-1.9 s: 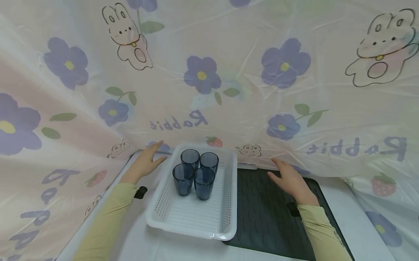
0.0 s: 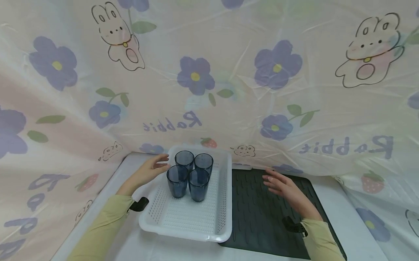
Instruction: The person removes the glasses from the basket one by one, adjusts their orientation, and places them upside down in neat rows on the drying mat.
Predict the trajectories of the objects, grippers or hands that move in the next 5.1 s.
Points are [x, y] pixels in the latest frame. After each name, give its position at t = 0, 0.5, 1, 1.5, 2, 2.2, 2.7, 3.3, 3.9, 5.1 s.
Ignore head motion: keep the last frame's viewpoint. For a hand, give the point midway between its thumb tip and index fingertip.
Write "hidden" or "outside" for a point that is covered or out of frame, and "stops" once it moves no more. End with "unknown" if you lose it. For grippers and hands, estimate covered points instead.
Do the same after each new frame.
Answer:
blue translucent glass: [177, 181] [177, 181] [177, 181] [178, 181] [177, 182] [176, 183] [170, 176] [166, 162] [183, 153] [213, 157]
left hand: [170, 161] [176, 165] [178, 172] [179, 175] [180, 177] [180, 178] [171, 170] [161, 156] [172, 150] [201, 155]
right hand: [270, 174] [270, 176] [269, 175] [267, 176] [264, 176] [264, 176] [264, 174] [262, 171] [256, 166] [243, 160]

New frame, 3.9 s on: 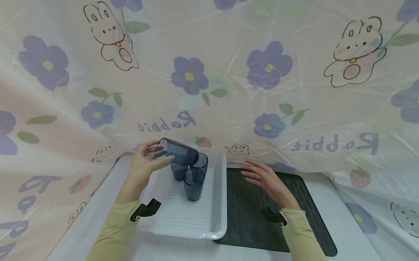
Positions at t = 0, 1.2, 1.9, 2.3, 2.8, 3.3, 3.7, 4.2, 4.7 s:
blue translucent glass: [177, 152] [208, 156] [216, 160] [218, 162] [224, 160] [236, 160] [250, 163] [260, 168] [276, 169]
left hand: [166, 149] [195, 154] [204, 158] [206, 158] [209, 159] [209, 161] [202, 160] [191, 159] [187, 162]
right hand: [250, 164] [238, 159] [235, 156] [234, 159] [240, 154] [252, 154] [267, 157] [277, 163] [293, 164]

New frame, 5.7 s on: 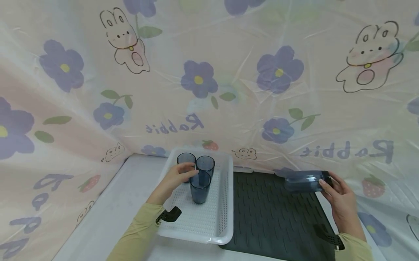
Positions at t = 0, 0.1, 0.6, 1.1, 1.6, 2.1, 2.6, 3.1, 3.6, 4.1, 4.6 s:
blue translucent glass: [307, 181] [310, 182] [316, 188] [321, 192] [320, 195] [315, 198] stops
left hand: [197, 168] [197, 169] [201, 172] [202, 173] [202, 174] [202, 176] [203, 178] stops
right hand: [328, 176] [330, 177] [336, 182] [334, 185] [331, 185] [327, 186] [323, 187] stops

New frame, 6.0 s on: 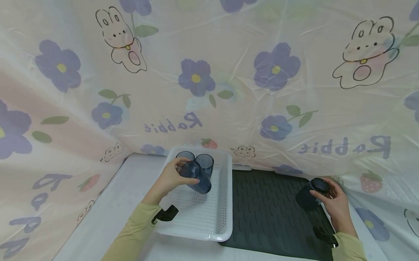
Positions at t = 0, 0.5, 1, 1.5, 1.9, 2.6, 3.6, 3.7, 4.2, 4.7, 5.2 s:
blue translucent glass: [196, 178] [197, 171] [201, 168] [205, 167] [210, 165] [215, 164] [224, 157] [225, 157] [229, 158] stops
left hand: [196, 172] [193, 165] [192, 163] [193, 161] [197, 160] [202, 158] [211, 151] [212, 151] [216, 152] stops
right hand: [321, 184] [321, 184] [320, 184] [320, 184] [320, 184] [320, 184] [321, 183] [321, 183] [325, 181] [320, 170] [285, 165]

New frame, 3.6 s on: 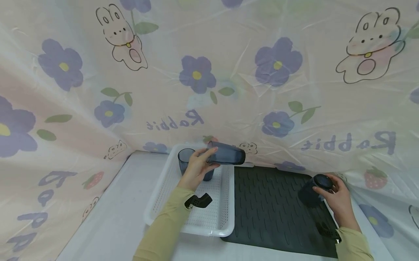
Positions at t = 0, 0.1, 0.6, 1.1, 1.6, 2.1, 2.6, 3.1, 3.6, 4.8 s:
blue translucent glass: [226, 154] [227, 154] [231, 155] [232, 155] [232, 156] [233, 157] [237, 159] [238, 160] [240, 160] [250, 162]
left hand: [213, 148] [213, 149] [217, 149] [218, 149] [219, 150] [220, 151] [223, 153] [225, 154] [226, 154] [229, 158]
right hand: [324, 180] [323, 180] [328, 177] [323, 166] [287, 162] [272, 161] [263, 161] [256, 160] [255, 160] [267, 160]

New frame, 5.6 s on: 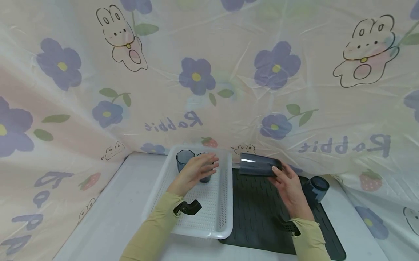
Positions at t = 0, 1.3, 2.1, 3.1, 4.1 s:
blue translucent glass: [261, 165] [276, 178] [285, 183] [288, 190] [289, 191]
left hand: [216, 156] [190, 149] [181, 146] [179, 145] [184, 149]
right hand: [277, 164] [294, 171] [294, 175] [299, 179] [300, 179]

